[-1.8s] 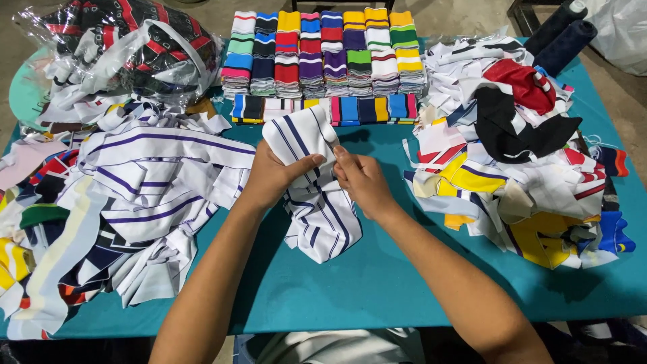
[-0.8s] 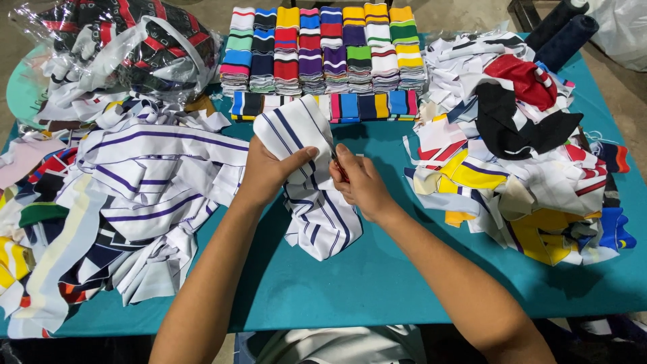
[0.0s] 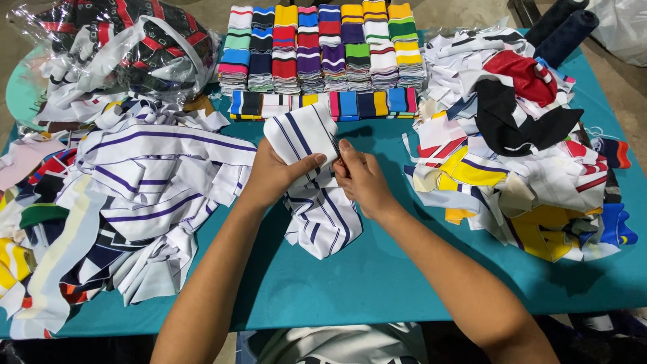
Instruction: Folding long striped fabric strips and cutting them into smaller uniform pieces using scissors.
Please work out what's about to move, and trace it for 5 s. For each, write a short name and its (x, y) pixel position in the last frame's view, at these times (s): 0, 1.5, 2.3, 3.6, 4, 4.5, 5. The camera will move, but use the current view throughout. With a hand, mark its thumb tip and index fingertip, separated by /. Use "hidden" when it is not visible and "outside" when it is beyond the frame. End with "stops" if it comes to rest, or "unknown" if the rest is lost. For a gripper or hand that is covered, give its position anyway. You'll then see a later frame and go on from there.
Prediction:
left hand: (323, 159)/(310, 126) (326, 161)/(315, 129) (326, 162)/(315, 127) (331, 170)/(326, 137) (331, 172)/(326, 136) (332, 177)/(330, 137) (334, 181)/(335, 141)

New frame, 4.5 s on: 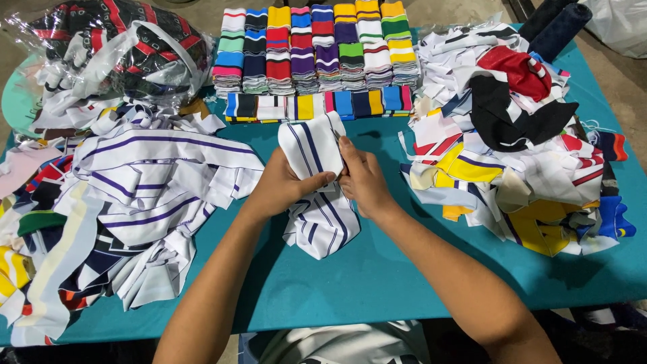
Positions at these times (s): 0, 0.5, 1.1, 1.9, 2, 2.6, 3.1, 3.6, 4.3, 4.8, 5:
white fabric strip with navy stripes: (318, 191) (320, 193) (320, 177) (324, 181) (323, 182) (323, 179) (319, 191) stops
small thread snips: (338, 141) (339, 139) (343, 137) hidden hidden hidden (371, 132) (359, 136) (357, 136) (372, 133) (371, 133)
left hand: (328, 177)/(325, 137) (330, 181)/(330, 141) (329, 178)/(327, 138) (331, 186)/(331, 145) (340, 190)/(328, 133) (329, 185)/(328, 142) (313, 149)/(317, 143) (337, 173)/(322, 156) (330, 153)/(317, 164) (340, 165)/(332, 168) (339, 163)/(326, 158)
right hand: (341, 139)/(340, 174) (342, 140)/(344, 174) (343, 133)/(344, 173) (351, 137)/(349, 146) (352, 138)/(351, 147) (349, 132)/(342, 153) (355, 126)/(346, 135) (337, 150)/(337, 151) (336, 153)/(334, 151) (343, 143)/(341, 131) (346, 137)/(342, 132)

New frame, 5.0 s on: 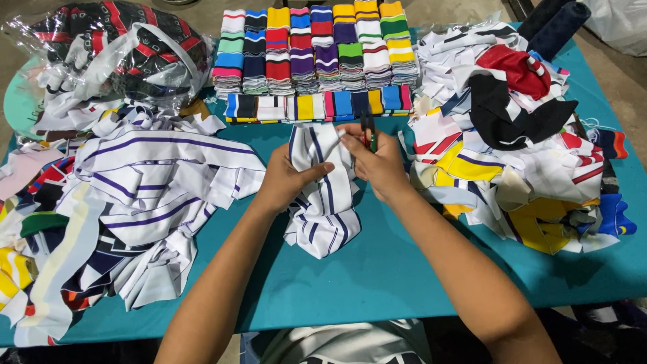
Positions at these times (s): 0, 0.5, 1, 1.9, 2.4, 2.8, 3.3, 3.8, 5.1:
left hand: (338, 163)/(324, 158) (330, 147)/(315, 151) (287, 125)/(294, 133) (314, 142)/(303, 145) (314, 136)/(304, 149) (315, 136)/(301, 150) (314, 138)/(296, 157) (316, 133)/(300, 156) (315, 136)/(303, 155)
right hand: (344, 137)/(340, 132) (341, 142)/(339, 145) (350, 132)/(337, 164) (334, 131)/(330, 181) (338, 136)/(332, 177) (330, 134)/(324, 175) (323, 134)/(319, 153) (329, 142)/(335, 178) (329, 134)/(328, 178)

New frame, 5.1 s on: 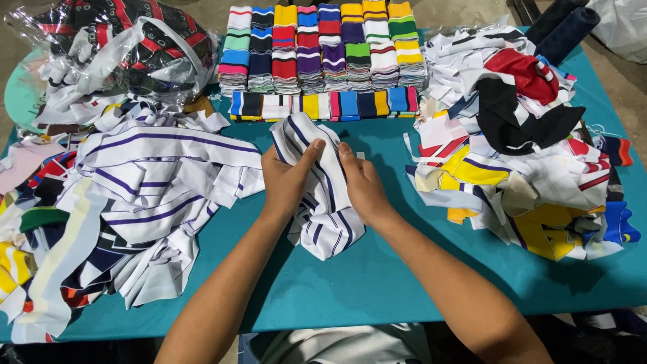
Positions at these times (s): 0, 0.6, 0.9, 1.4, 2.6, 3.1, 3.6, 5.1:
left hand: (324, 136)/(311, 155) (328, 140)/(313, 158) (327, 139)/(313, 160) (329, 138)/(313, 159) (325, 140)/(310, 158) (326, 140)/(313, 159) (331, 146)/(316, 165) (334, 152)/(317, 168)
right hand: (339, 135)/(336, 180) (342, 138)/(340, 182) (341, 140)/(340, 183) (339, 136)/(335, 182) (344, 146)/(345, 185) (338, 134)/(338, 181) (341, 134)/(341, 181) (349, 141)/(350, 182)

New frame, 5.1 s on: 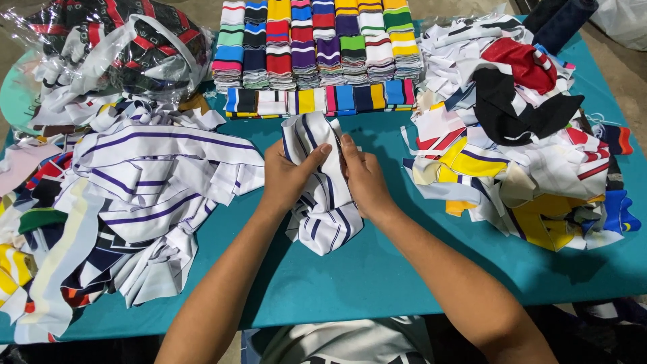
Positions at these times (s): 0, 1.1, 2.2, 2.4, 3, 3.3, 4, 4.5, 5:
left hand: (330, 146)/(313, 162) (314, 134)/(307, 161) (317, 133)/(306, 171) (317, 134)/(312, 166) (315, 133)/(316, 160) (315, 135)/(315, 161) (317, 135)/(316, 158) (318, 137)/(319, 156) (316, 142)/(322, 151)

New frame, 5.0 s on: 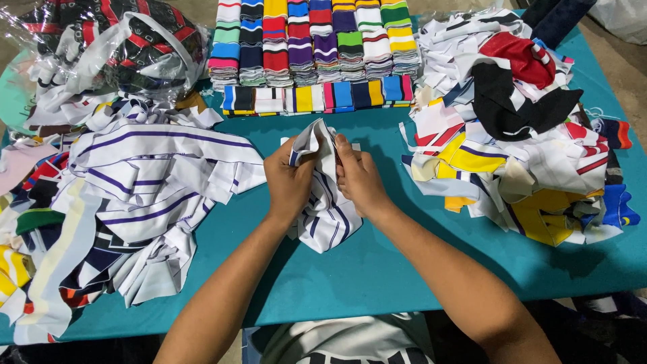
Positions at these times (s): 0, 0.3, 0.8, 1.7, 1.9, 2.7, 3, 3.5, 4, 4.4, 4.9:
white fabric strip with navy stripes: (325, 188) (325, 189) (326, 189) (325, 191) (325, 191) (301, 186) (299, 193) (299, 189) (304, 185) (321, 139) (318, 134)
small thread snips: hidden hidden hidden hidden hidden (334, 149) (385, 97) (348, 132) (512, 6) (393, 67) (387, 62)
thin white fabric offcut: (356, 147) (356, 147) (356, 147) (356, 147) (356, 147) (356, 147) (361, 108) (337, 135) (486, 25) hidden hidden
left hand: (313, 139)/(320, 148) (318, 140)/(324, 141) (320, 141)/(326, 139) (322, 143)/(329, 138) (323, 144)/(328, 138) (253, 101)/(210, 72) (331, 165)/(316, 135) (332, 131)/(330, 128) (303, 178)/(299, 172) (330, 89)/(317, 101) (303, 151)/(304, 133)
right hand: (337, 134)/(343, 175) (338, 131)/(348, 173) (339, 133)/(346, 175) (340, 133)/(345, 174) (344, 133)/(344, 175) (334, 158)/(329, 153) (375, 106)/(373, 95) (346, 146)/(347, 131) (490, 24)/(512, 34) (354, 95)/(348, 73) (360, 94)/(361, 85)

